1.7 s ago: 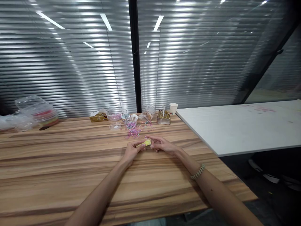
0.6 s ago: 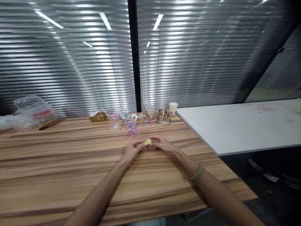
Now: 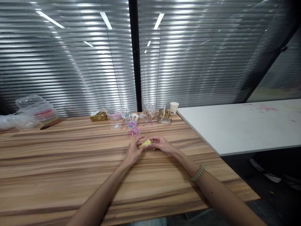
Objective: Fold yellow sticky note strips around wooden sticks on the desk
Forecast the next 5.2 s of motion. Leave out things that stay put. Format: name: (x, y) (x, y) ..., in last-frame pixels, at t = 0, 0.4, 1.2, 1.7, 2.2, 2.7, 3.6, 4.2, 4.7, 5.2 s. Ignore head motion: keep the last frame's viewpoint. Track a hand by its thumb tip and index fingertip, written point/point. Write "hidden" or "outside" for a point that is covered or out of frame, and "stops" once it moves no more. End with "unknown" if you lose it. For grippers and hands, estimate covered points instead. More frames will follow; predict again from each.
yellow paper-wrapped stick: (146, 144) (145, 143) (143, 142) (138, 142) (142, 144) (145, 149) (147, 152) (149, 152) (148, 151) (144, 146)
left hand: (148, 146)/(146, 136) (148, 144)/(150, 140) (147, 141)/(147, 142) (143, 140)/(143, 141) (146, 144)/(147, 144) (149, 150)/(150, 152) (152, 153)/(151, 158) (153, 154)/(150, 147) (153, 153)/(148, 145) (147, 145)/(146, 139)
right hand: (149, 146)/(145, 142) (149, 145)/(149, 142) (152, 139)/(150, 141) (149, 147)/(144, 145) (147, 146)/(144, 147) (151, 145)/(150, 150) (152, 146)/(151, 149) (151, 146)/(149, 145) (150, 145)/(149, 142) (149, 142)/(148, 145)

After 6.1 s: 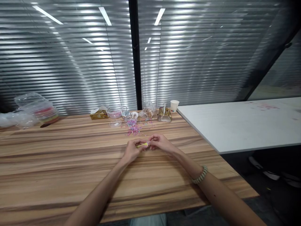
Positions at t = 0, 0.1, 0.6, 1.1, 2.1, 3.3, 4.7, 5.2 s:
left hand: (148, 146)/(149, 144) (148, 146)/(149, 144) (149, 148)/(147, 141) (149, 147)/(149, 142) (145, 141)/(146, 138) (145, 142)/(146, 143) (144, 143)/(144, 142) (147, 143)/(144, 139)
right hand: (147, 144)/(149, 142) (147, 143)/(149, 142) (150, 143)/(150, 143) (151, 142)/(152, 141) (148, 140)/(145, 138) (146, 144)/(144, 147) (147, 144)/(146, 146) (147, 146)/(147, 146)

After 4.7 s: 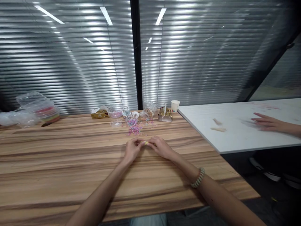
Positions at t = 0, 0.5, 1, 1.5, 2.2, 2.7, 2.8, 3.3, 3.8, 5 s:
yellow paper-wrapped stick: (146, 143) (147, 143) (151, 138) (152, 137) (151, 138) (155, 135) (154, 135) (150, 136) (147, 140) (145, 144)
left hand: (145, 143)/(145, 142) (148, 143)/(145, 139) (143, 142)/(143, 137) (140, 137)/(141, 135) (147, 140)/(143, 138) (150, 141)/(150, 140) (152, 146)/(153, 146) (147, 142)/(148, 144) (146, 142)/(146, 138) (149, 148)/(148, 146)
right hand: (148, 144)/(147, 146) (148, 145)/(147, 146) (153, 139)/(153, 142) (152, 137)/(149, 138) (147, 141)/(145, 141) (152, 137)/(149, 137) (152, 137)/(149, 137) (149, 140)/(145, 140) (148, 141)/(145, 144) (149, 145)/(146, 145)

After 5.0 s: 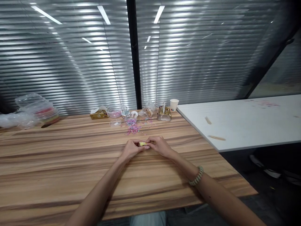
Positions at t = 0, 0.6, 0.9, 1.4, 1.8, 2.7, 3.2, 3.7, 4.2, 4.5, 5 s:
yellow paper-wrapped stick: (143, 144) (150, 134) (150, 134) (144, 139) (143, 140) (144, 140) (143, 143) (146, 141) (143, 138) (143, 138) (146, 139)
left hand: (148, 147)/(146, 145) (151, 144)/(152, 145) (150, 143)/(151, 145) (141, 139)/(141, 141) (139, 137)/(142, 137) (139, 135)/(143, 137) (138, 134)/(142, 135) (144, 140)/(144, 136) (142, 140)/(140, 135) (142, 140)/(140, 137) (142, 138)/(142, 139)
right hand: (147, 144)/(145, 145) (150, 134)/(150, 135) (151, 134)/(148, 134) (147, 140)/(144, 140) (150, 140)/(144, 141) (149, 141)/(145, 140) (146, 142)/(145, 143) (146, 143)/(144, 140) (148, 138)/(148, 138) stops

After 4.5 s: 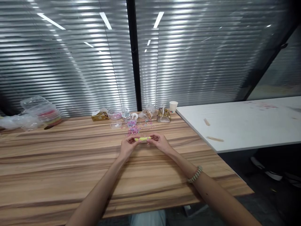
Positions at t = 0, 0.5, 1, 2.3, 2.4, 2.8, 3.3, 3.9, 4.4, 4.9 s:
left hand: (142, 141)/(140, 138) (142, 139)/(142, 140) (142, 139)/(140, 140) (141, 140)/(139, 145) (141, 139)/(139, 144) (139, 136)/(140, 139) (142, 140)/(142, 139) (143, 140)/(141, 139) (142, 139)/(142, 140) (140, 136)/(142, 142)
right hand: (147, 140)/(147, 139) (146, 141)/(147, 138) (146, 142)/(144, 140) (148, 141)/(148, 145) (148, 140)/(149, 145) (149, 138)/(151, 143) (149, 137)/(152, 143) (149, 137)/(152, 144) (149, 136)/(151, 143) (150, 134)/(152, 141)

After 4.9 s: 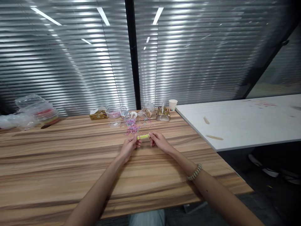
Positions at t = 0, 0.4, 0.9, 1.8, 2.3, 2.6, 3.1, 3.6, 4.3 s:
yellow paper-wrapped stick: (143, 137) (144, 137) (143, 134) (143, 132) (144, 131) (143, 131) (139, 133) (137, 138) outside
flat wooden stick: (214, 137) (214, 137) (214, 137) (206, 124) (204, 120) (204, 123) (157, 130) (156, 134) (156, 138)
flat wooden stick: (206, 121) (206, 121) (206, 121) (207, 121) (203, 119) (203, 122) (156, 129) (156, 133) (155, 137)
left hand: (139, 135)/(141, 141) (139, 136)/(141, 140) (138, 138)/(140, 138) (139, 138)/(140, 136) (141, 138)/(143, 135) (142, 139)/(142, 135) (138, 138)/(136, 134) (135, 142)/(133, 138) unknown
right hand: (149, 133)/(151, 140) (149, 133)/(151, 139) (163, 128)/(161, 128) (208, 124)/(208, 124) (204, 121)/(205, 122) (203, 123)/(205, 124) (157, 130)/(160, 132) (157, 133)/(159, 134) (158, 136)/(159, 137)

